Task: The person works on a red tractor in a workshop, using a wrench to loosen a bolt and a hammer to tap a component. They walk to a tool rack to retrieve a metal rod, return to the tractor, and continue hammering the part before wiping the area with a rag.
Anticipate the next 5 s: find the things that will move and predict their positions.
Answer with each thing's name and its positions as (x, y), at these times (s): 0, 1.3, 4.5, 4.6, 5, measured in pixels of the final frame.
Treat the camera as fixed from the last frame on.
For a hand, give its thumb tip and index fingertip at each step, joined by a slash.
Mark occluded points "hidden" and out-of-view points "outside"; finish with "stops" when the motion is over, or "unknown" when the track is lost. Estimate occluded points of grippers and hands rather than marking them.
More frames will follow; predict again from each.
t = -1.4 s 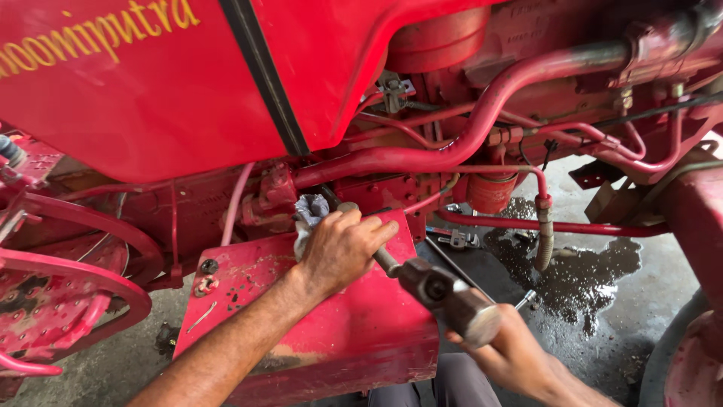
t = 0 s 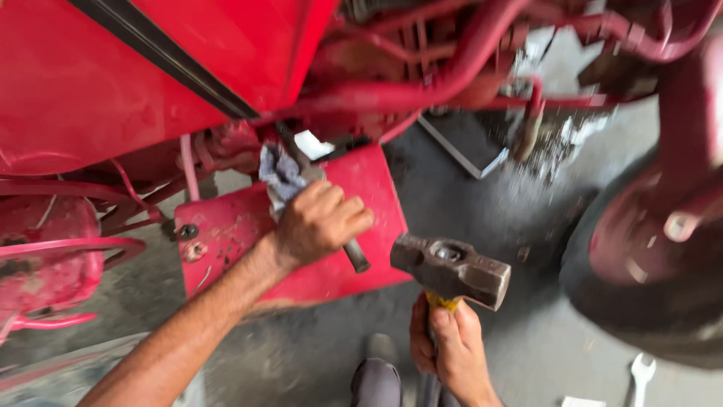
sledge hammer with yellow collar: (445, 292) (371, 395) (424, 327) (417, 329) (362, 353)
steel punch rod: (337, 226) (306, 213) hidden (375, 214) (322, 243)
grey-blue rag: (279, 175) (277, 160) hidden (288, 180) (270, 187)
left hand: (361, 221)/(358, 221) (336, 219)/(335, 219) unknown
right hand: (442, 309)/(422, 316) (371, 382)/(342, 364) (433, 336)/(402, 327) (423, 342)/(392, 334) (355, 365)/(341, 352)

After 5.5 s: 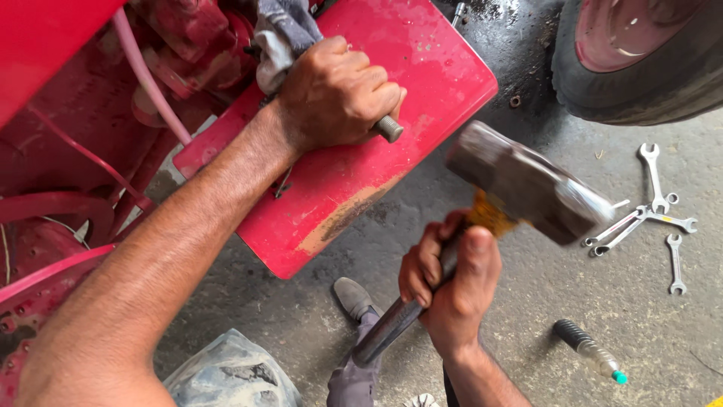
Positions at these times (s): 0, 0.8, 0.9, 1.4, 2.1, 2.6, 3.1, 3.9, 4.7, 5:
sledge hammer with yellow collar: (486, 220) (436, 208) (418, 172) (475, 230) (411, 192) (481, 293) (599, 363) outside stops
steel punch rod: (359, 104) (351, 97) (332, 90) (339, 100) (339, 106) outside outside hidden (695, 231) (695, 231)
grey-blue rag: (280, 40) (279, 35) (258, 38) (271, 40) (276, 52) outside outside outside outside outside
left hand: (395, 101)/(370, 105) (394, 100)/(369, 106) (391, 96)/(365, 104) (391, 119)/(369, 119) (385, 117)/(366, 119) outside outside outside outside outside
right hand: (485, 239)/(444, 237) (424, 227)/(420, 212) (418, 196)/(400, 203) (482, 268)/(440, 261) (426, 220)/(402, 234) (556, 337)/(549, 339) outside/(719, 400) outside outside outside

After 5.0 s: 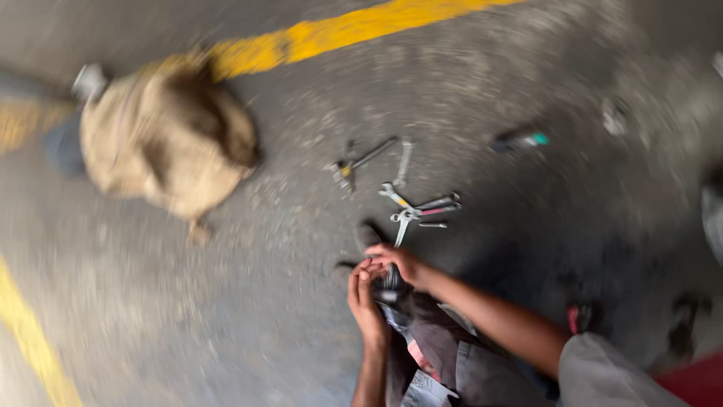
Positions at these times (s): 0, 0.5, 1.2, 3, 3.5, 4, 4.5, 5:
grey-blue rag: (389, 278) (461, 210) (492, 161) hidden hidden outside (573, 307) (466, 205)
plastic bottle with teal cap: (520, 140) (520, 140) (515, 144) hidden hidden outside (574, 309) (489, 189)
left hand: (371, 274)/(376, 262) (455, 183)/(460, 174) (506, 149)/(505, 138) unknown
right hand: (385, 247)/(366, 248) (477, 211)/(447, 211) (561, 217)/(550, 214) unknown

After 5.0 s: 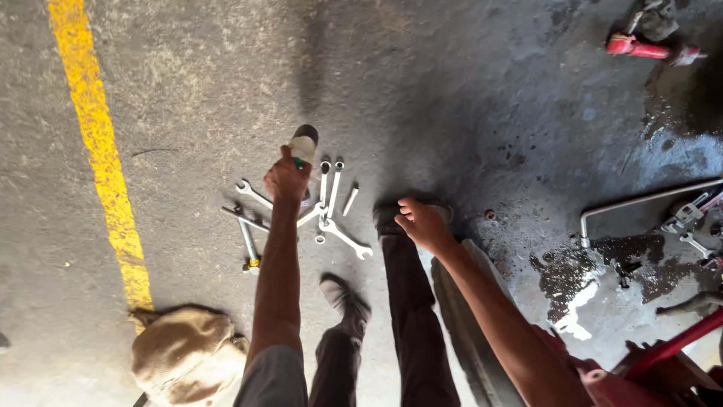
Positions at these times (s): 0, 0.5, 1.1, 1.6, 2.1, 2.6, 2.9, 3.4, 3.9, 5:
grey-blue rag: (305, 197) (309, 266) outside outside outside outside outside outside outside hidden
plastic bottle with teal cap: (303, 147) (269, 209) hidden hidden hidden hidden hidden hidden hidden hidden
left hand: (309, 163)/(290, 153) (312, 233)/(313, 223) outside outside outside outside outside outside outside outside
right hand: (398, 218)/(402, 204) (430, 261)/(400, 239) outside outside outside outside outside outside outside unknown

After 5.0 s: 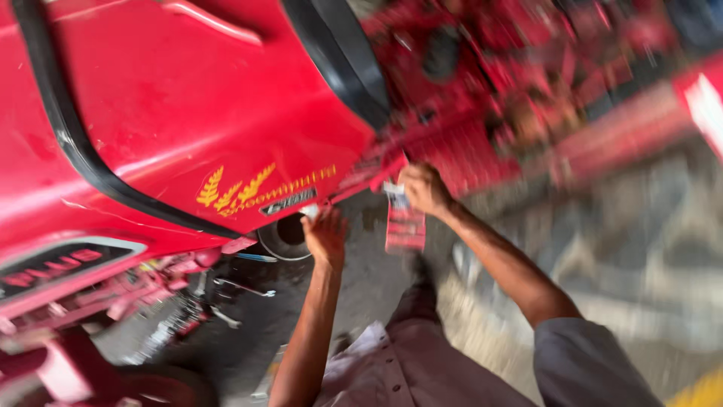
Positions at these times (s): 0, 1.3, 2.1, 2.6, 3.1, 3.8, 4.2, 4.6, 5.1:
grey-blue rag: (396, 194) (389, 203) (368, 207) (400, 198) (414, 191) (401, 196) (346, 221) (338, 224) (370, 215)
left hand: (301, 217)/(321, 206) (295, 217)/(295, 199) (291, 219)/(291, 200) (297, 216)/(306, 199) (301, 215)/(302, 199) (301, 215)/(299, 205) (298, 220)/(298, 200) (290, 215)/(284, 200) (290, 221)/(288, 204)
right hand: (405, 184)/(403, 185) (382, 197)/(382, 194) (359, 184)/(356, 183) (363, 181)/(359, 180) (363, 184)/(358, 183) (408, 186)/(401, 185) (378, 190)/(371, 189) (367, 191)/(359, 190) (350, 203)/(341, 203)

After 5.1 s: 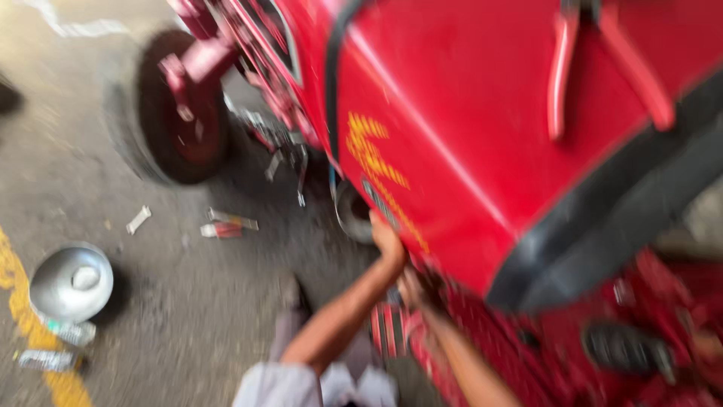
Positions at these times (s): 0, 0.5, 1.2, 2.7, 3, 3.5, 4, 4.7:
grey-blue rag: (395, 296) (412, 309) (400, 289) outside outside outside outside outside
left hand: (371, 211)/(388, 204) (370, 216)/(384, 207) (363, 196)/(383, 185) outside outside outside outside outside
right hand: (403, 271)/(401, 260) (434, 334)/(433, 320) (410, 285)/(415, 282) outside outside outside outside outside

